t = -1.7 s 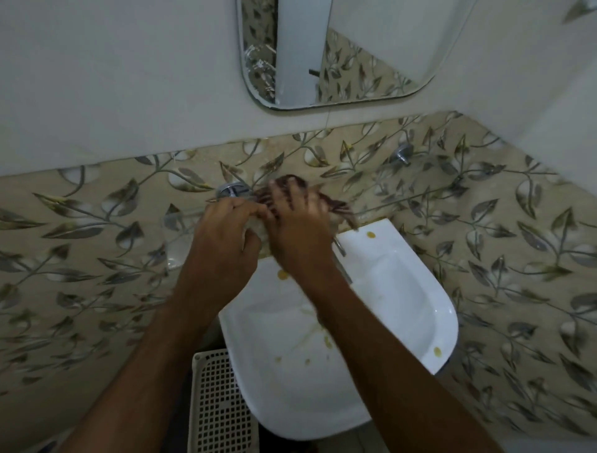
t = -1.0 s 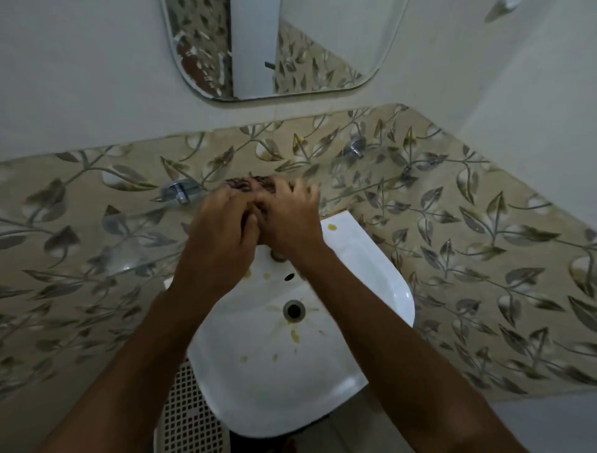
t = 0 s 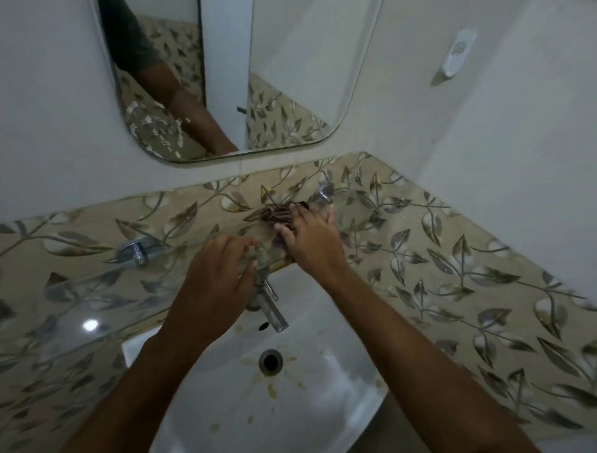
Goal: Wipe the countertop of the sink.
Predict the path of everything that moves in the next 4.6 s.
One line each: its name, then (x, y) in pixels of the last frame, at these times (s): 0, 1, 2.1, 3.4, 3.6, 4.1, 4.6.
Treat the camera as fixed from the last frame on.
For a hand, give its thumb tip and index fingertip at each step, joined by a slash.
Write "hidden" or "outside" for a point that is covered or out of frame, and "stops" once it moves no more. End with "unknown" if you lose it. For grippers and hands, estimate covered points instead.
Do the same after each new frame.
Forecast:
dark brown checked cloth: (285, 215) (270, 214) (12, 320) (202, 269) (279, 231) (265, 232) (231, 240)
left hand: (252, 261)/(254, 244) (166, 278)/(170, 254) outside (88, 331)/(118, 311) (127, 316)/(149, 302) (213, 293)/(218, 279) (229, 279)/(227, 265)
right hand: (280, 225)/(296, 207) (265, 218)/(280, 203) (1, 366)/(22, 321) (218, 279)/(227, 259) (287, 237)/(302, 226) (275, 240)/(284, 228) (243, 256)/(246, 239)

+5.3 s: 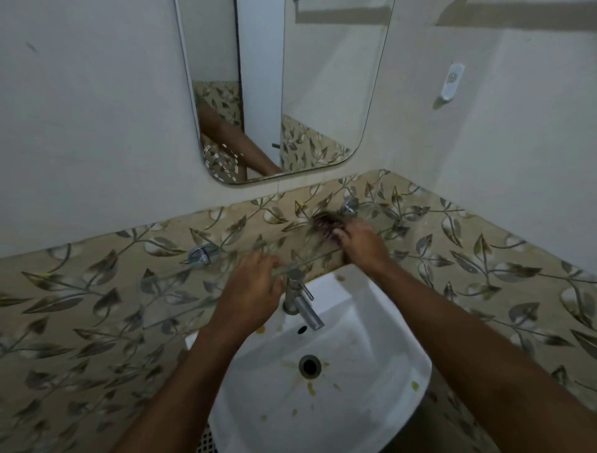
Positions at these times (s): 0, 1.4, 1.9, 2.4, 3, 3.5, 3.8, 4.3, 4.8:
dark brown checked cloth: (327, 225) (353, 212) (339, 219) (358, 214) (252, 250) (162, 312) (191, 337) (180, 298) (200, 317)
left hand: (278, 277)/(278, 262) (257, 267)/(258, 260) (259, 270)/(261, 261) (248, 276)/(250, 267) (205, 282)/(204, 269) (134, 302)/(146, 295) (134, 313)/(145, 305) (151, 315)/(158, 303) (172, 306)/(177, 298)
right hand: (337, 230)/(340, 223) (364, 225)/(370, 220) (345, 227)/(351, 218) (369, 218)/(376, 220) (256, 260)/(268, 248) (169, 318)/(167, 297) (194, 349)/(200, 340) (181, 305)/(159, 299) (198, 310)/(177, 308)

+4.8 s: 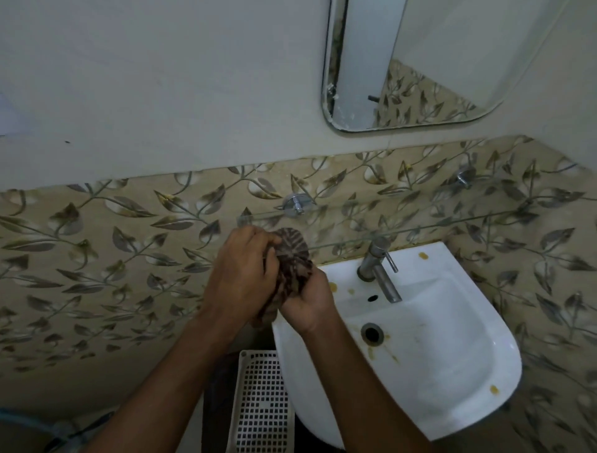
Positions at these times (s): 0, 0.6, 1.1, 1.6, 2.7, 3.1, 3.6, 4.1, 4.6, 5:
dark brown checked cloth: (289, 263) (373, 242) (396, 237) (443, 227) (476, 203) (462, 209) (503, 206) (362, 232) (323, 232) (297, 279)
left hand: (270, 248)/(273, 241) (307, 249)/(316, 242) (341, 242)/(346, 241) (368, 232)/(370, 226) (385, 241)/(385, 236) (394, 234)/(395, 229) (382, 239)/(385, 233) (353, 231)/(354, 225) (257, 241)/(262, 231) (241, 247)/(248, 237)
right hand: (289, 256)/(270, 250) (382, 246)/(375, 230) (405, 236)/(394, 221) (452, 231)/(441, 217) (487, 214)/(471, 194) (476, 215)/(470, 208) (513, 219)/(500, 205) (371, 228)/(341, 221) (338, 231)/(331, 244) (307, 253)/(279, 267)

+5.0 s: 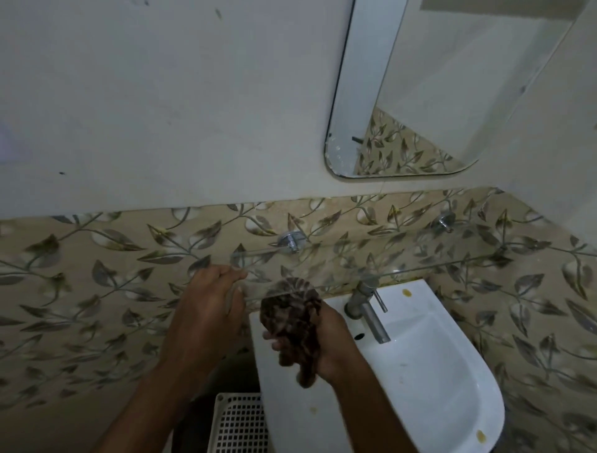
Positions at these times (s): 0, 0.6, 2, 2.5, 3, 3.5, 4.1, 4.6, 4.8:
dark brown checked cloth: (292, 320) (328, 243) (313, 297) (264, 323) (250, 354) (333, 297) (362, 268) (338, 268) (353, 268)
left hand: (238, 286)/(244, 275) (221, 284)/(230, 271) (249, 281)/(255, 266) (219, 281)/(225, 267) (234, 283)/(241, 269) (270, 287)/(276, 274) (291, 281)/(294, 271) (317, 280)/(319, 272) (321, 279)/(324, 271)
right hand: (303, 293)/(274, 307) (327, 250)/(334, 242) (320, 287)/(315, 282) (280, 307)/(268, 293) (254, 335)/(242, 319) (339, 293)/(327, 289) (385, 270)/(367, 253) (351, 265)/(334, 255) (370, 267)/(358, 257)

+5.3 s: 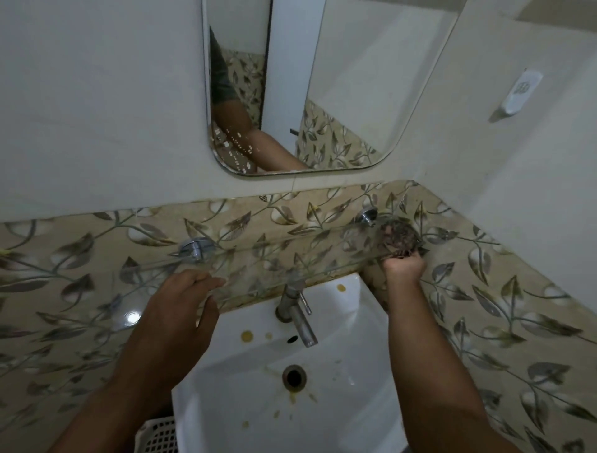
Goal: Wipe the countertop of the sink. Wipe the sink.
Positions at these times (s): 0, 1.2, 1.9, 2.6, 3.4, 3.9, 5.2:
dark brown checked cloth: (398, 237) (126, 393) (239, 240) (58, 334) outside (245, 320) (178, 349)
left hand: (214, 298)/(223, 285) (104, 322)/(113, 306) (93, 325)/(112, 303) (15, 351)/(29, 324) outside (230, 395)/(226, 349) outside/(165, 437)
right hand: (410, 252)/(400, 241) (140, 343)/(108, 346) (209, 257)/(222, 243) (49, 357)/(37, 343) (192, 430)/(209, 415) (258, 315)/(251, 310) (169, 366)/(184, 335)

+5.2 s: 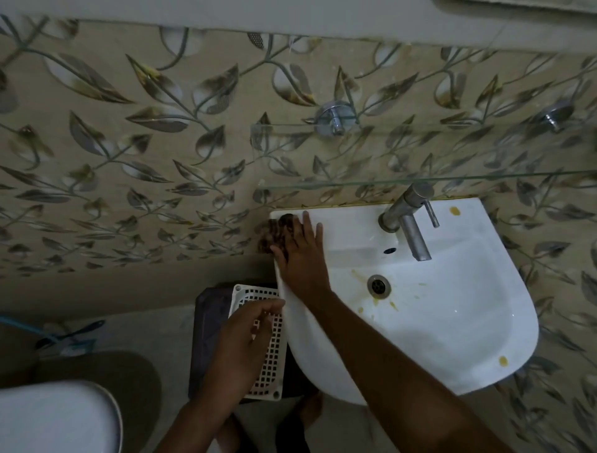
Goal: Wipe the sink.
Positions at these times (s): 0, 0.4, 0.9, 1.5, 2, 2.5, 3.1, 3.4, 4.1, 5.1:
dark brown checked cloth: (284, 232) (281, 278) (291, 300) (398, 360) (410, 365) (392, 369) (294, 304) (295, 312) (325, 215) (331, 326)
left hand: (268, 316)/(285, 301) (255, 318)/(265, 299) (279, 357)/(287, 333) (330, 395)/(338, 375) (350, 400)/(359, 379) (364, 395)/(369, 372) (296, 351)/(302, 332) (281, 331)/(293, 314) (297, 290)/(311, 282) (300, 317)/(317, 315)
right hand: (277, 244)/(288, 220) (285, 288)/(287, 266) (283, 314)/(305, 289) (398, 368)/(405, 357) (413, 374)/(421, 358) (399, 378)/(404, 360) (290, 331)/(306, 301) (287, 342)/(302, 308) (325, 232)/(329, 214) (332, 339)/(335, 319)

